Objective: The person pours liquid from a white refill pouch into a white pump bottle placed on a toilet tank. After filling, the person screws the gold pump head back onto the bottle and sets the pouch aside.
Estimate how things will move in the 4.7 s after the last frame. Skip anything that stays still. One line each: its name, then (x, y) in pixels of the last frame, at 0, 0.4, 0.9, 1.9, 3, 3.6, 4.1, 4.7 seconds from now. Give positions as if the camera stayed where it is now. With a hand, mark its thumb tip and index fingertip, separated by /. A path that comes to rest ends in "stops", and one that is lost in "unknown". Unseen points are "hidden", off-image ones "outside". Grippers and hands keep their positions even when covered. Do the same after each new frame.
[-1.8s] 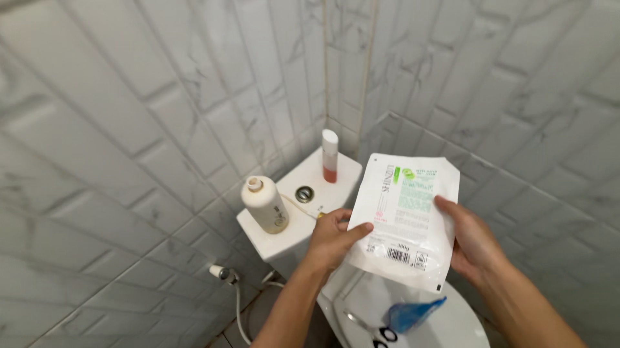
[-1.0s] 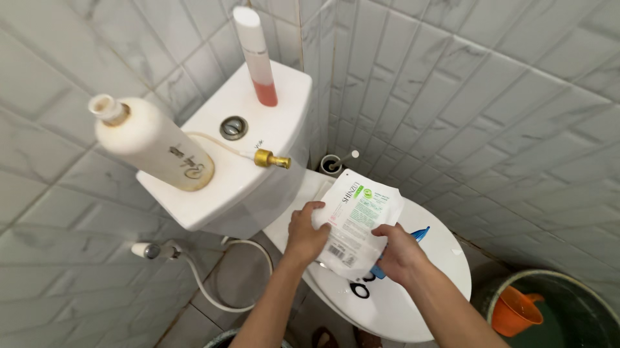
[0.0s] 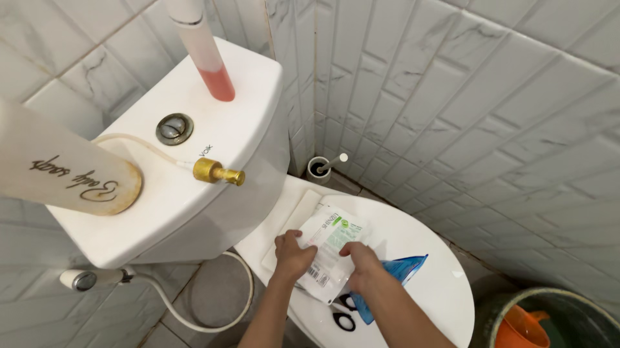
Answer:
white refill pouch: (328, 251) (329, 243) (236, 269) stops
gold pump head with tube: (212, 172) (212, 172) (212, 172) (212, 172) (242, 148) (215, 8) outside outside
white soap bottle: (58, 166) (58, 166) (58, 166) (58, 166) (124, 129) stops
left hand: (313, 250)/(298, 232) (320, 248)/(300, 230) (304, 226)/(298, 213) outside outside outside outside outside
right hand: (340, 252)/(340, 245) (341, 244)/(339, 241) (323, 233)/(329, 220) (74, 101)/(63, 122) (139, 171)/(148, 138) outside outside unknown

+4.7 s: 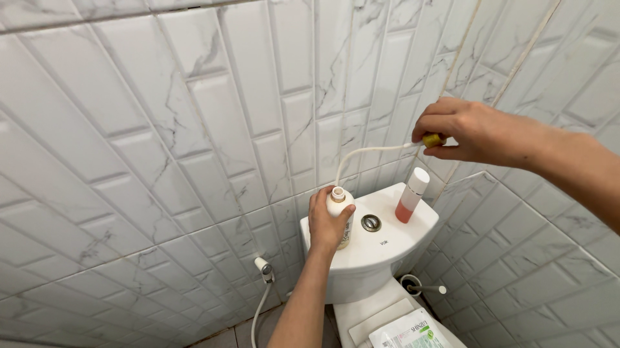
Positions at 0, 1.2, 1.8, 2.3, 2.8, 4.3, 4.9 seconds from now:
gold pump head with tube: (433, 140) (347, 163) (339, 180) (338, 185) stops
right hand: (426, 154)/(418, 141) (337, 185)/(342, 164) (323, 192)/(340, 178) (342, 194)/(342, 187) (329, 196)/(342, 181) (337, 198)/(339, 188) (333, 199)/(346, 190)

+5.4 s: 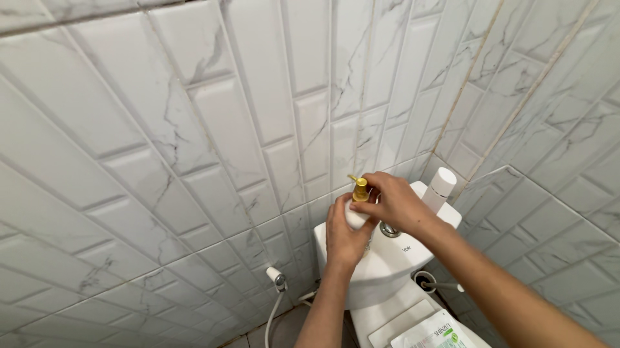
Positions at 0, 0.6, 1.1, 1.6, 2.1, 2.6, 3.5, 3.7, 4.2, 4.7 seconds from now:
left hand: (380, 216)/(354, 194) (381, 225)/(362, 193) (384, 226)/(364, 199) (367, 211)/(356, 197) (382, 225)/(359, 200) (366, 210)/(353, 197) (365, 224)/(348, 216) (380, 246)/(348, 201) (379, 230)/(345, 205) (375, 233)/(351, 208)
right hand: (353, 207)/(361, 194) (361, 211)/(355, 197) (353, 204)/(366, 191) (345, 197)/(360, 176) (350, 205)/(342, 183) (346, 198)/(356, 210) (347, 198)/(345, 197) (350, 205)/(342, 206) (340, 204)/(345, 194) (349, 219)/(363, 201)

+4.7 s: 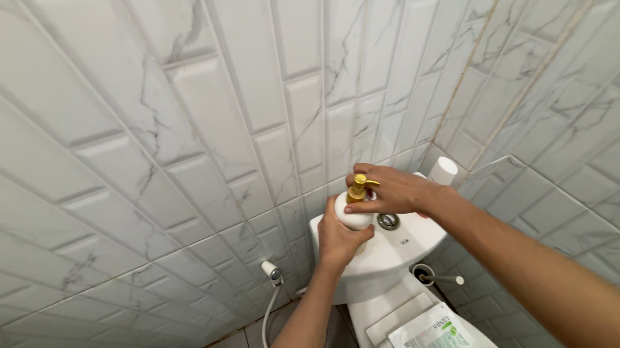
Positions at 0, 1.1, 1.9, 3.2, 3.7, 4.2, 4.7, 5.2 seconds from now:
left hand: (375, 226)/(350, 201) (378, 215)/(357, 188) stops
right hand: (348, 212)/(362, 193) (355, 208)/(364, 197) (355, 202)/(356, 187) (356, 173)/(371, 170) (350, 169)/(354, 176) (351, 195)/(371, 183) (389, 207)/(347, 187) (346, 189)/(352, 169)

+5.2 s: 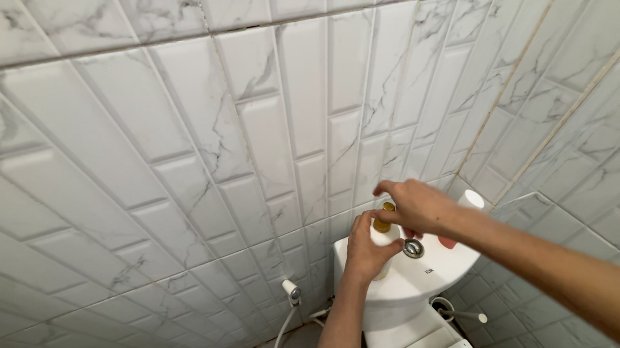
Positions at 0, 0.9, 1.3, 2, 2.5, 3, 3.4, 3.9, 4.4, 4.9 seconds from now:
right hand: (375, 215)/(381, 197) (383, 216)/(392, 214) (419, 228)/(339, 194) (371, 212)/(372, 203) (378, 230)/(390, 221) (368, 218)/(393, 231) (380, 235)/(392, 212) (373, 226)/(392, 223) (370, 220)/(401, 231) (374, 214)/(398, 232)

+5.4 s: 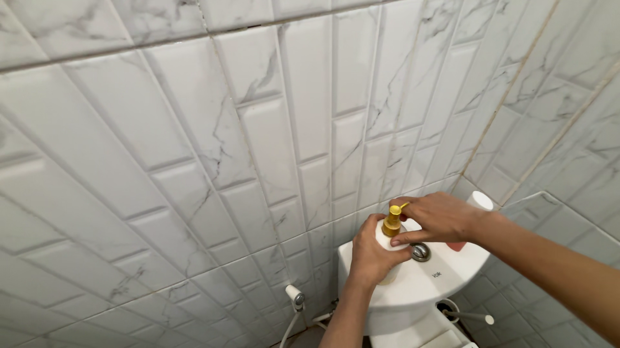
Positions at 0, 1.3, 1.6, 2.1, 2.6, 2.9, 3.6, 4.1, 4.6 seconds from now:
right hand: (392, 246)/(405, 226) (386, 243)/(389, 224) (379, 226)/(401, 232) (400, 241)/(406, 221) (382, 231)/(392, 222) (379, 226)/(408, 241) (387, 235)/(395, 226) (382, 238)/(417, 242) (392, 235)/(404, 224)

